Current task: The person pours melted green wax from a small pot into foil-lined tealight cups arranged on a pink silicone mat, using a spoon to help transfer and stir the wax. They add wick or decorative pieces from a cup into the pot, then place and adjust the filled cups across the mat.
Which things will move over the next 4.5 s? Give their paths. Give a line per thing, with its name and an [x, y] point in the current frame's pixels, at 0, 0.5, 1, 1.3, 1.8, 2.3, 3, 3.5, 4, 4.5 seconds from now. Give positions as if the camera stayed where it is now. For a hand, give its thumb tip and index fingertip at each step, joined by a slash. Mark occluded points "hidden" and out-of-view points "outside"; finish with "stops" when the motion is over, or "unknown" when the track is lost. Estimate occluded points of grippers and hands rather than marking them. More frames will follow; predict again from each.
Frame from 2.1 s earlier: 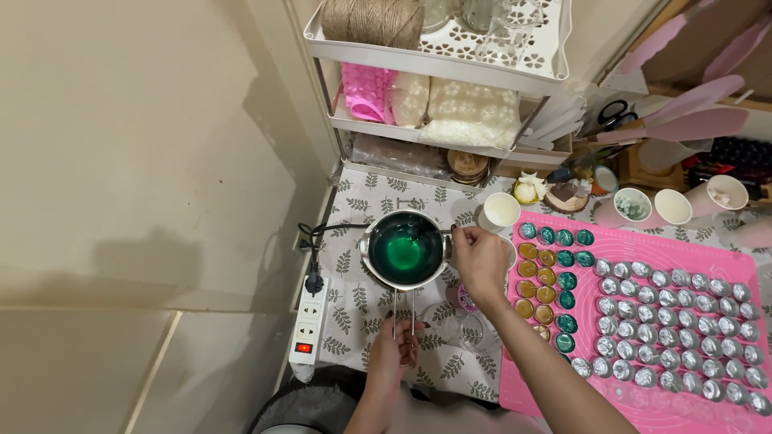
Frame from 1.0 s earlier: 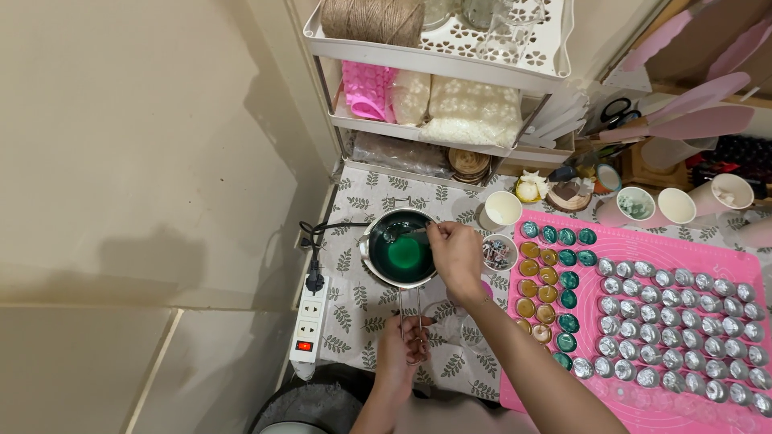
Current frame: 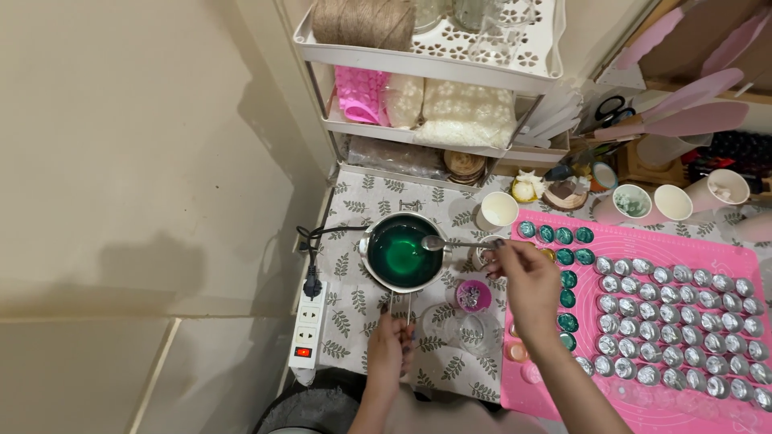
small steel melting pot: [404, 252] [498, 251] [660, 283] [740, 322] [753, 313] [694, 297] [466, 343] [444, 347] [453, 344] [453, 348]
metal spoon: [458, 244] [564, 248] outside outside outside outside [650, 276] [631, 284] [634, 292] [635, 304]
left hand: [386, 314]/[410, 336] [455, 326]/[488, 371] [618, 363]/[661, 415] [689, 395]/outside [712, 389]/outside [668, 382]/[712, 428] outside [457, 432]/outside [467, 423]/outside [474, 425]/outside
right hand: [500, 247]/[493, 245] [635, 250]/[611, 242] outside outside outside outside [712, 290]/[692, 285] [693, 300]/[675, 296] [698, 307]/[679, 302] [697, 315]/[679, 312]

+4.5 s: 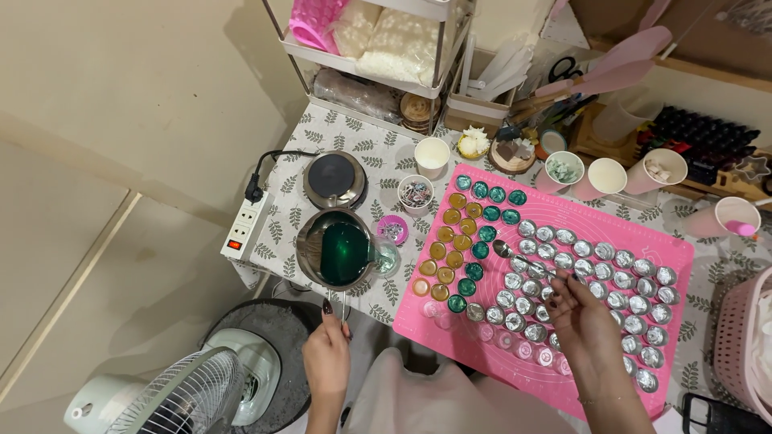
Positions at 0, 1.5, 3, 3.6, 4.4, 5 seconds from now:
small steel melting pot: [335, 250] [344, 247] [359, 242] [356, 243] [349, 241] [349, 240]
metal spoon: [526, 262] [524, 263] [543, 269] [497, 273] [451, 271] [431, 265]
left hand: [329, 309]/[348, 338] [339, 313]/[345, 329] [350, 311]/[344, 328] [350, 313]/[345, 330] [340, 313]/[340, 324] [330, 307]/[335, 322]
right hand: [576, 280]/[562, 276] [575, 285]/[562, 279] [594, 292]/[578, 286] [545, 288]/[531, 283] [494, 282]/[480, 277] [472, 276]/[459, 270]

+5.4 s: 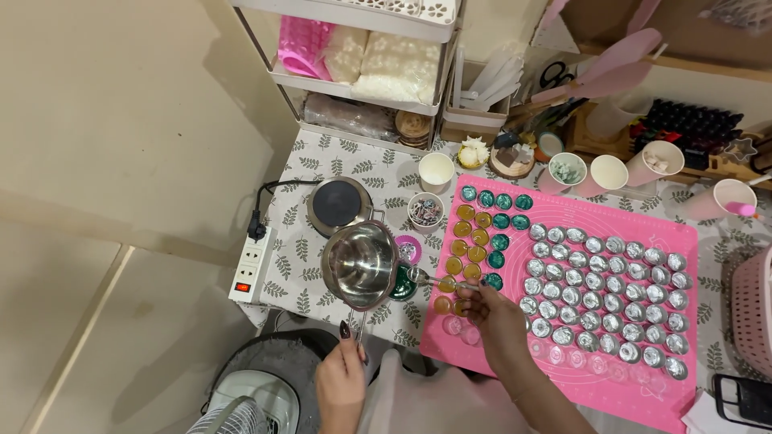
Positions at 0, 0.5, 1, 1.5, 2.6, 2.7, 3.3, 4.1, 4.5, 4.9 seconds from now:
small steel melting pot: [359, 264] [345, 259] [345, 252] [333, 261] [378, 219] [370, 221] [361, 212] [340, 198] [331, 184] [334, 191]
metal spoon: [439, 282] [406, 284] [415, 288] [406, 279] stops
pink paper cup: [564, 172] [564, 172] [564, 172] [568, 182] [390, 206] [367, 210] [344, 167] [351, 168] [413, 176] [425, 210]
left hand: [346, 335]/[360, 359] [334, 330]/[362, 352] [332, 326]/[360, 350] [324, 338]/[350, 359] [359, 284]/[384, 315] [351, 282]/[376, 316] [334, 268]/[352, 301] [317, 259]/[339, 287] [309, 235]/[331, 262] [308, 240]/[330, 265]
right hand: [483, 286]/[468, 284] [420, 293]/[413, 283] [429, 295]/[427, 282] [545, 194]/[577, 191] [423, 238]/[394, 190] [402, 229]/[380, 194] [375, 198]/[375, 150] [379, 206]/[400, 173] [444, 201]/[447, 184] [428, 251]/[448, 208]

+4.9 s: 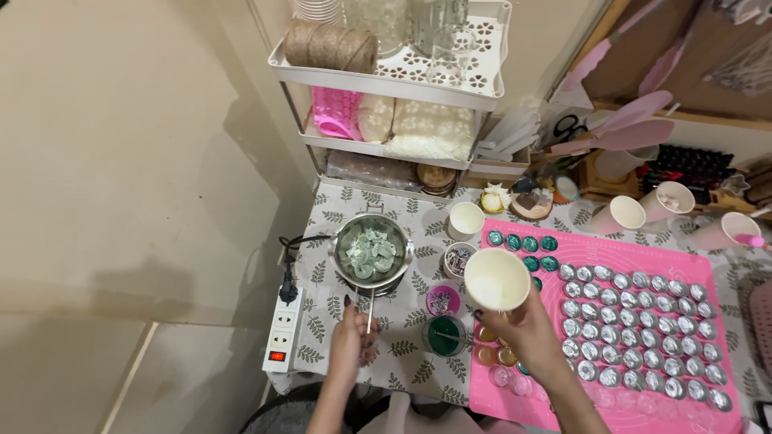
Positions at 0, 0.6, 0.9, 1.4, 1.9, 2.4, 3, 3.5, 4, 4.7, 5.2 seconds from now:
metal spoon: [456, 340] [456, 340] [456, 340] [456, 340] [456, 340] [456, 340] [456, 340] [456, 340] [456, 340] [456, 340] [461, 361]
pink paper cup: [498, 283] [536, 318] [642, 303] [727, 304] outside [745, 263] [628, 213] [610, 234] stops
pink paper cup: [620, 215] [620, 215] [620, 215] [620, 215] [656, 223] outside [624, 204] [619, 229] stops
left hand: [349, 305]/[373, 330] [355, 326]/[325, 309] [387, 324]/[354, 310] [587, 307]/[558, 263] [648, 247]/[619, 199] [748, 274]/[710, 226] [625, 346]/[595, 302] [444, 390]/[446, 376] [386, 354]/[346, 338] [420, 399]/[399, 372] [373, 343]/[341, 324]
right hand: [486, 316]/[499, 269] [494, 336]/[519, 290] [579, 323]/[608, 293] [647, 319]/[682, 299] [702, 317]/[729, 302] [670, 287]/[689, 257] [580, 229]/[601, 208] [593, 284]/[605, 268] [589, 388]/[602, 368] [471, 377]/[479, 353] [476, 371]/[477, 361]

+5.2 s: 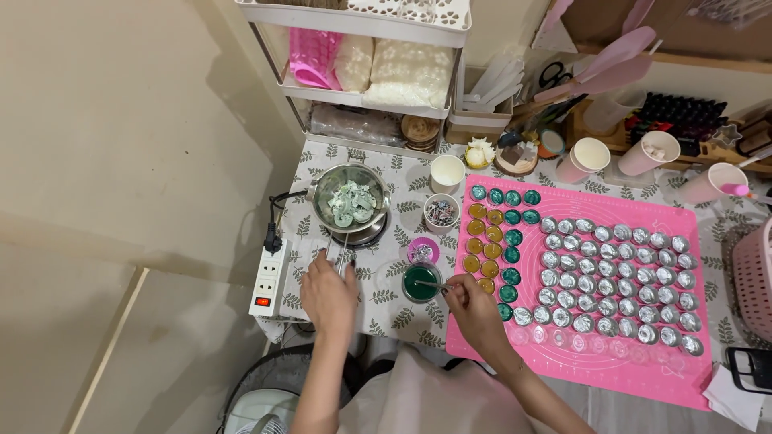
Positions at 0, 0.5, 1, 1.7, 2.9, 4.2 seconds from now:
metal spoon: [434, 286] [433, 281] [431, 286] [440, 286] [562, 282] [562, 282]
clear glass jar: [421, 282] [421, 282] [416, 286] [416, 283] [415, 284] [493, 302]
foil-lined tealight cup: [548, 225] [548, 225] [548, 225] [548, 225] [548, 225] [553, 208]
left hand: [350, 271]/[319, 254] [349, 275]/[307, 253] [434, 311]/[395, 278] [434, 300]/[401, 263] [435, 298]/[403, 268] [528, 308]/[490, 283]
right hand: [448, 294]/[450, 286] [447, 290]/[450, 285] [440, 292]/[450, 289] [440, 294]/[443, 288] [464, 280]/[465, 289] [567, 215]/[560, 211]

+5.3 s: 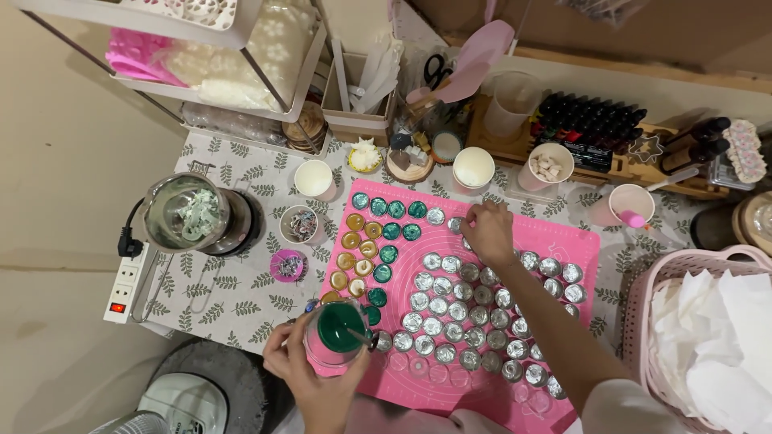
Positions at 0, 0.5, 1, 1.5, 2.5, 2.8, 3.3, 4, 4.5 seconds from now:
clear glass jar: [337, 333] [349, 328] [347, 330] [349, 327] [354, 320] [358, 321] [364, 315] [379, 312] [377, 311]
left hand: [364, 347]/[311, 316] [374, 344]/[324, 309] [372, 345]/[324, 311] [374, 343]/[325, 309] [379, 339]/[327, 303] [382, 339]/[332, 303] [389, 335]/[337, 297] [402, 333]/[353, 291] [402, 333]/[354, 294]
right hand: [463, 225]/[469, 224] [466, 220]/[471, 220] [463, 220]/[473, 225] [467, 221]/[471, 215] [474, 245]/[479, 238] [483, 231]/[488, 229] [499, 233]/[500, 233] [511, 233]/[514, 233] [518, 254]/[521, 251]

